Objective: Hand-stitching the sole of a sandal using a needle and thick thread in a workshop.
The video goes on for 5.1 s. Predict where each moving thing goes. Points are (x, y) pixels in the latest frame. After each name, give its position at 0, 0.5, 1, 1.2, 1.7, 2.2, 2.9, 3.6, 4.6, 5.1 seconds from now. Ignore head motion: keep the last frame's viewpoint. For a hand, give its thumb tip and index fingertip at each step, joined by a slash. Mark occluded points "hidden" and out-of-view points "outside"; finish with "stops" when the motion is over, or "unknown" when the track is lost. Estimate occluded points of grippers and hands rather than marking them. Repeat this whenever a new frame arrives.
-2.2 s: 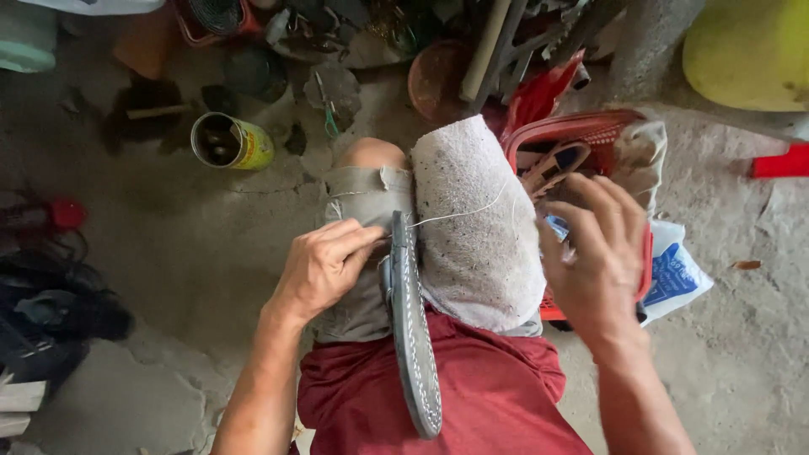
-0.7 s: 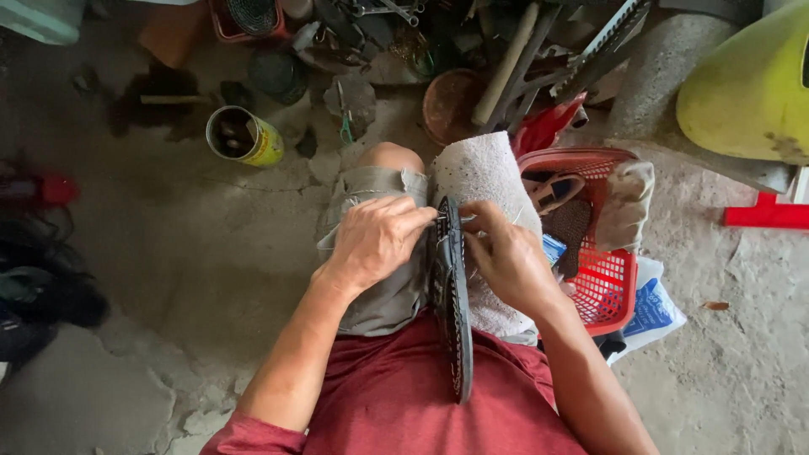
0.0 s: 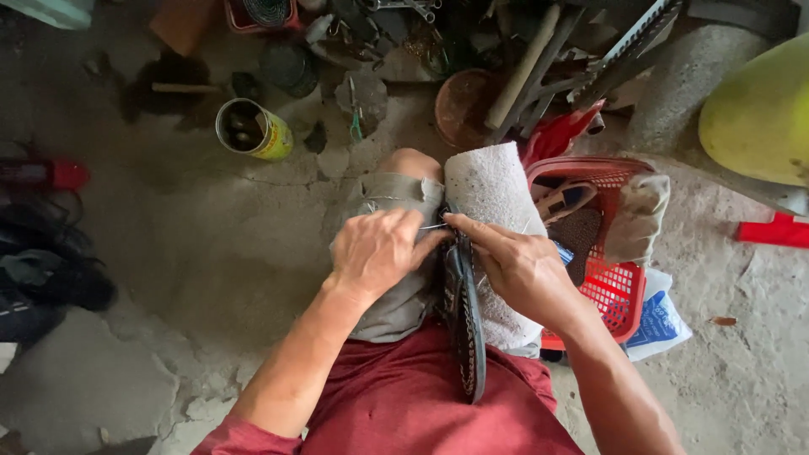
black sandal with white stitching: (464, 303) (460, 299) (460, 301) (458, 302) (465, 302) (474, 300) (467, 296) (467, 296) (478, 292) (554, 270)
wooden-handled stitching needle (awl): (432, 226) (364, 230) (416, 233) (434, 234) (438, 257) (461, 225) (141, 321) (447, 236) (457, 246) (478, 262)
thick white thread: (423, 217) (405, 223) (424, 228) (430, 231) (438, 238) (456, 230) (305, 248) (444, 249) (373, 236) (392, 258)
left hand: (443, 238)/(409, 235) (391, 242)/(345, 246) (428, 241)/(421, 236) (433, 238)/(428, 240) (444, 243)/(422, 261) (447, 224)/(449, 225) (105, 259)/(117, 288) (433, 231)/(433, 231) (442, 233)/(447, 237) (474, 252)/(485, 238)
right hand: (478, 245)/(447, 215) (475, 263)/(467, 222) (496, 272)/(501, 239) (455, 239)/(454, 199) (466, 236)/(447, 209) (486, 239)/(468, 208) (600, 231)/(606, 216) (497, 256)/(494, 259) (475, 364)/(484, 303) (510, 290)/(526, 272)

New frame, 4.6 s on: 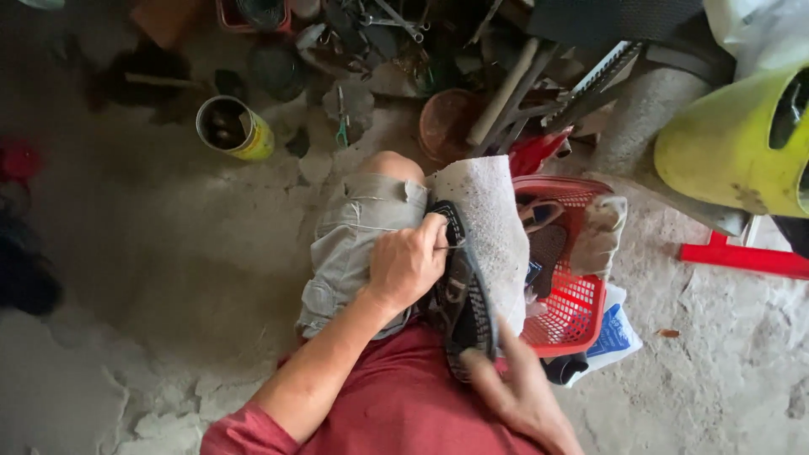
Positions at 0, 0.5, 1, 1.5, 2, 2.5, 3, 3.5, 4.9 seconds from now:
black sandal with white stitching: (465, 293) (534, 276) (552, 273) (555, 277) (550, 295) (520, 310) (487, 329) (440, 342) (442, 310)
wooden-handled stitching needle (awl): (449, 248) (469, 263) (463, 248) (487, 246) (486, 242) (483, 238) hidden hidden (443, 236)
thick white thread: (379, 229) (400, 251) (432, 243) (443, 229) (443, 229) (443, 229) (443, 229) (443, 229) (468, 243)
left hand: (435, 234)/(440, 238) (466, 253)/(475, 240) (445, 274)/(463, 250) (463, 273)/(484, 255) (456, 255)/(478, 247) (448, 241)/(471, 236) (438, 250)/(462, 239) (418, 264)/(433, 259) (421, 236)/(440, 234)
right hand: (466, 360)/(473, 302) (496, 292)/(511, 276) (553, 283)/(552, 271) (555, 278)/(557, 269) (522, 295)/(530, 278) (502, 293)/(520, 268) (476, 320)/(483, 289) (504, 339)/(512, 306) (469, 256)/(464, 244)

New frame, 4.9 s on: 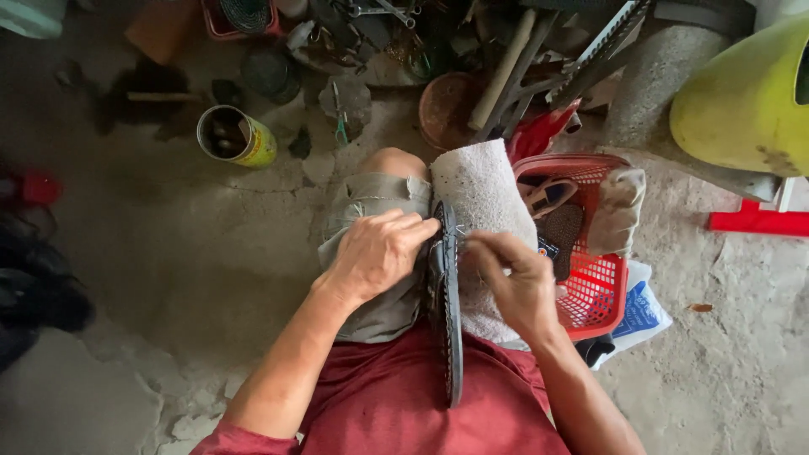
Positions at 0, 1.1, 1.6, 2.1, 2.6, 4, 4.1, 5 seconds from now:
black sandal with white stitching: (447, 303) (436, 306) (457, 301) (468, 301) (466, 297) (479, 303) stops
wooden-handled stitching needle (awl): (442, 227) (363, 241) (415, 251) (407, 249) hidden hidden hidden hidden
thick white thread: (460, 236) (406, 227) (427, 240) (425, 239) (388, 235) (369, 260) (442, 223) (458, 276)
left hand: (420, 229)/(440, 226) (383, 251)/(339, 257) (433, 260)/(409, 253) (416, 250)/(408, 237) (445, 250)/(431, 263) (448, 263)/(460, 213) (438, 235)/(428, 196) (467, 302)/(481, 290)
right hand: (470, 247)/(464, 234) (463, 254)/(457, 218) (476, 286)/(479, 234) (477, 293)/(469, 231) (463, 253)/(464, 218) (492, 265)/(486, 228) stops

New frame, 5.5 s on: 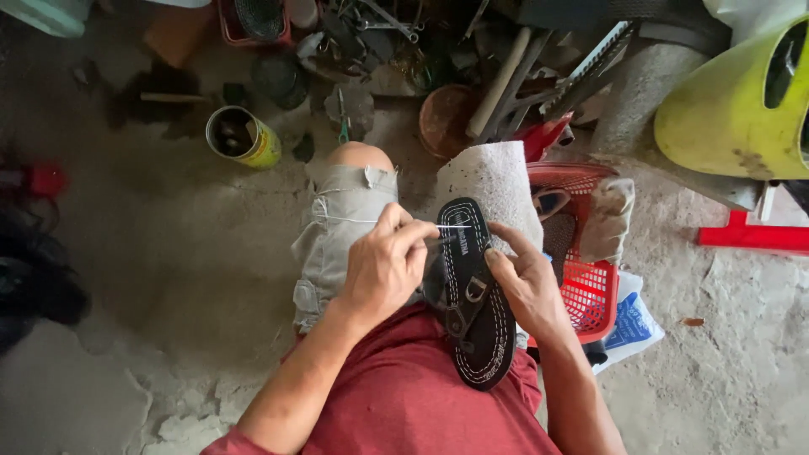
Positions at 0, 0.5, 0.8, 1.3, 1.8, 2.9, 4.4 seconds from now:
black sandal with white stitching: (477, 293) (478, 293) (479, 294) (458, 289) (454, 289) (454, 289) (549, 260)
wooden-handled stitching needle (awl): (450, 227) (451, 270) (451, 250) (293, 250) (145, 250) (429, 235) hidden
thick white thread: (445, 226) (448, 239) (457, 227) (380, 227) (347, 222) (458, 218) (461, 216)
left hand: (422, 239)/(437, 238) (440, 252)/(438, 250) (442, 239)/(446, 226) (327, 252)/(337, 254) (147, 264)/(142, 253) (425, 230)/(427, 236) (421, 247)/(427, 210)
right hand: (491, 256)/(485, 225) (498, 259)/(493, 230) (497, 260)/(492, 229) (467, 245)/(469, 221) (631, 226)/(652, 212) (572, 208)/(558, 242) (552, 263)/(555, 267)

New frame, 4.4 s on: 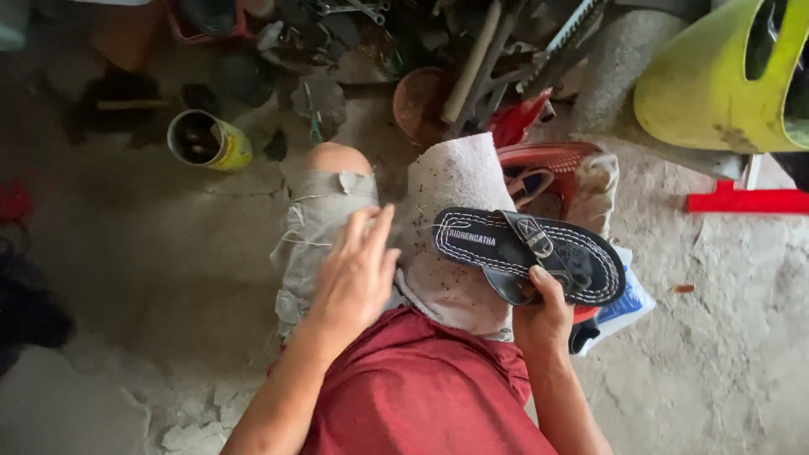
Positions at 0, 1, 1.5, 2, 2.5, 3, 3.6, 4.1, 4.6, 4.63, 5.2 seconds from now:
black sandal with white stitching: (528, 257) (521, 250) (526, 262) (482, 296) (428, 318) (397, 324) (407, 319) (422, 303) (416, 300) (423, 299) (415, 295)
wooden-handled stitching needle (awl): hidden (461, 227) (451, 224) (434, 225) hidden hidden (398, 244) (405, 233) (311, 253) (311, 252) hidden
thick white thread: (427, 226) (378, 223) (378, 223) (378, 223) (378, 223) (378, 223) (404, 251) (419, 243) (350, 233) (347, 232) (368, 226)
left hand: (395, 253)/(399, 214) (433, 256)/(459, 234) (418, 242)/(447, 226) (398, 246)/(432, 228) (389, 250)/(407, 234) (375, 252)/(382, 253) (381, 250)/(389, 249) (401, 240)/(390, 244) (335, 259)/(294, 276) (339, 257)/(302, 276) (371, 250)/(364, 240)
right hand: (531, 261)/(534, 263) (526, 263)/(523, 244) (489, 265)/(503, 252) (465, 286)/(471, 252) (428, 328)/(431, 273) (431, 268)/(429, 251) (424, 261)/(413, 239) (446, 261)/(433, 224) (438, 265)/(426, 255) (440, 273)/(427, 268) (436, 327)/(438, 250)

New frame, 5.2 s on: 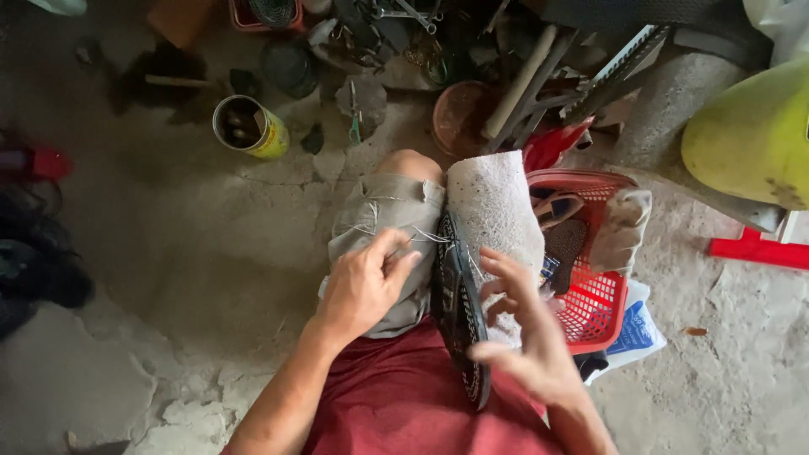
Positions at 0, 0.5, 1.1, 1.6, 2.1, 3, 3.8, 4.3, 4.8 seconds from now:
black sandal with white stitching: (461, 308) (468, 303) (469, 304) (474, 301) (473, 300) (473, 300) (474, 296) (480, 291) (530, 289)
wooden-handled stitching needle (awl): hidden hidden (441, 244) (278, 281) (129, 316) (450, 262) (461, 267) (460, 264) (472, 262)
thick white thread: (423, 235) (439, 253) (443, 253) (459, 247) (345, 250) (444, 250) (382, 241) (385, 244) (408, 248)
left hand: (416, 257)/(409, 247) (437, 268)/(424, 279) (431, 250)/(419, 260) (447, 264)/(441, 268) (101, 257)/(102, 283) (440, 263)/(443, 259) (441, 260)/(446, 264) (445, 259)/(451, 255) (430, 284)/(446, 252)
right hand: (483, 344)/(486, 267) (475, 319)/(476, 266) (491, 318)/(488, 268) (500, 315)/(493, 294) (613, 262)/(610, 268) (549, 260)/(538, 280) (493, 326)/(509, 312) (499, 354)/(500, 329) (597, 309)/(587, 309)

